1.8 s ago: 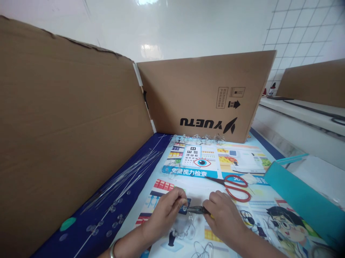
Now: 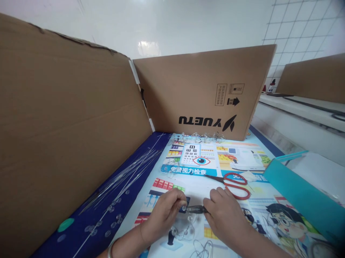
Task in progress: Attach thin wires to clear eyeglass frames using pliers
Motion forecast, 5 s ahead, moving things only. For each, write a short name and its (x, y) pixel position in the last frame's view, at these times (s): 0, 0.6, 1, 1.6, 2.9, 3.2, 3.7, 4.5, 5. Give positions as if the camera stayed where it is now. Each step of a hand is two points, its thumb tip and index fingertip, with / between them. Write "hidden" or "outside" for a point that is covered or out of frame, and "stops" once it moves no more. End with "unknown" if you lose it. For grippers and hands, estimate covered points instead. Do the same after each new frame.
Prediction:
wire frame with clear beads: (184, 226) (184, 226) (184, 226) (183, 225) (186, 240) (187, 242) (186, 240) (182, 233) (178, 227)
left hand: (184, 199)/(184, 206) (184, 200)/(184, 207) (183, 201)/(184, 207) (183, 197)/(183, 203) (185, 209)/(183, 213) (186, 212)/(184, 217) (180, 219)/(185, 205) (173, 216)/(183, 201) (175, 209)/(182, 200)

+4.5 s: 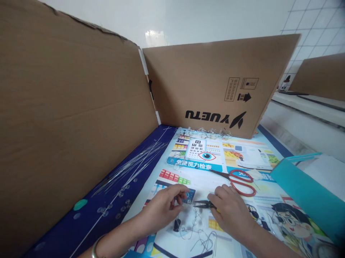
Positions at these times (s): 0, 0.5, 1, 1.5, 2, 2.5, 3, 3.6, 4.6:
needle-nose pliers with yellow and black handles: (208, 204) (209, 202) (209, 202) (208, 202) (209, 202) (210, 202) (221, 226) (216, 237) (215, 222)
wire frame with clear beads: (188, 222) (185, 217) (184, 214) (184, 212) (181, 210) (180, 211) (180, 211) (180, 211) hidden
short bent silver wire: hidden hidden hidden hidden hidden hidden hidden (203, 238) (196, 221)
left hand: (179, 206)/(189, 193) (181, 200)/(188, 192) (181, 196)/(186, 192) (176, 194)/(181, 197) (180, 187)/(183, 189) (174, 177)/(178, 184) (172, 177)/(174, 182) (172, 182)/(175, 186) (195, 217)/(188, 232)
right hand: (213, 205)/(211, 202) (214, 204)/(210, 200) (214, 205)/(210, 200) (215, 204)/(210, 201) (215, 204)/(210, 200) (217, 204)/(212, 201) (230, 225)/(232, 229) (236, 241)/(230, 244) (226, 223)/(225, 226)

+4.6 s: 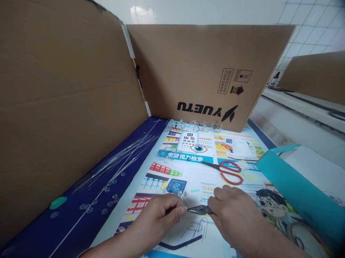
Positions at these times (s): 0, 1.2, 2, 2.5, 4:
needle-nose pliers with yellow and black handles: (205, 210) (202, 199) (203, 206) stops
short bent silver wire: (187, 210) (180, 205) stops
left hand: (186, 207)/(179, 221) (184, 191)/(177, 202) (184, 195)/(178, 204) (185, 197)/(179, 207) (185, 195)/(182, 205)
right hand: (215, 210)/(214, 213) (206, 194)/(201, 192) (207, 197)/(203, 192) stops

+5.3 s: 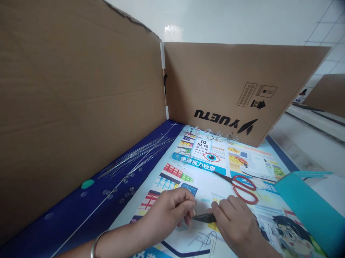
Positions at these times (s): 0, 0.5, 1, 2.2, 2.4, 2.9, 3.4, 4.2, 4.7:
needle-nose pliers with yellow and black handles: (210, 218) (208, 218) (210, 215) (208, 219) (205, 222) (205, 226) (205, 226) (204, 226) (203, 221)
left hand: (195, 201)/(194, 210) (194, 211)/(196, 218) (196, 207)/(202, 212) (193, 203)/(189, 211) (194, 204)/(190, 213) (196, 208)/(192, 215) (197, 208)/(191, 215) (186, 216)/(188, 224) (185, 204)/(190, 208)
right hand: (217, 211)/(212, 206) (220, 216)/(213, 218) (221, 215)/(216, 217) (215, 213)/(209, 206) (215, 216)/(209, 208) (213, 218)/(208, 210) (211, 219)/(207, 211) (215, 223)/(208, 221) (208, 221)/(207, 217)

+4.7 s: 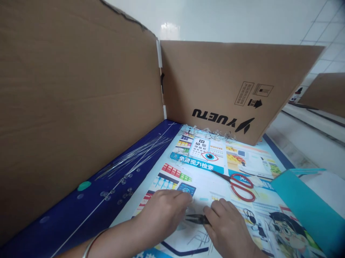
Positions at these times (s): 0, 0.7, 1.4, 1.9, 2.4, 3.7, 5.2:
needle-nose pliers with yellow and black handles: (202, 219) (205, 210) (207, 208) (206, 212) (208, 205) (208, 206) (210, 203)
short bent silver wire: hidden (192, 202) (192, 201) (191, 205) (194, 198) (194, 197) (183, 187)
left hand: (183, 203)/(189, 207) (189, 200)/(195, 203) (187, 199)/(194, 202) (188, 200)/(192, 204) (195, 203)/(191, 203) (196, 199)/(192, 204) (184, 182)/(182, 189)
right hand: (207, 220)/(205, 215) (205, 214)/(205, 216) (204, 213)/(208, 218) (203, 218)/(207, 220) (205, 209)/(210, 217) (202, 209)/(210, 219) (206, 204)/(209, 209)

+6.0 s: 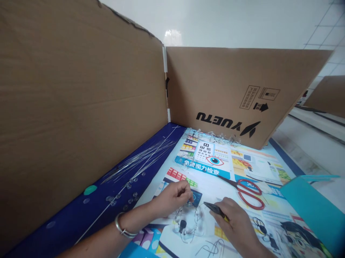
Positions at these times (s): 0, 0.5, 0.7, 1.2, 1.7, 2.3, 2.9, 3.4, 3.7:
needle-nose pliers with yellow and black handles: (217, 210) (217, 210) (216, 211) (210, 208) (208, 208) (207, 210) (209, 209) stops
wire frame with clear beads: (188, 219) (189, 222) (191, 222) (189, 223) stops
left hand: (191, 194)/(190, 199) (192, 193)/(190, 200) (191, 194)/(191, 200) (191, 194)/(190, 200) (193, 196)/(190, 202) (192, 196)/(190, 203) (192, 196)/(191, 202) (188, 208)/(198, 201) (187, 206)/(198, 202)

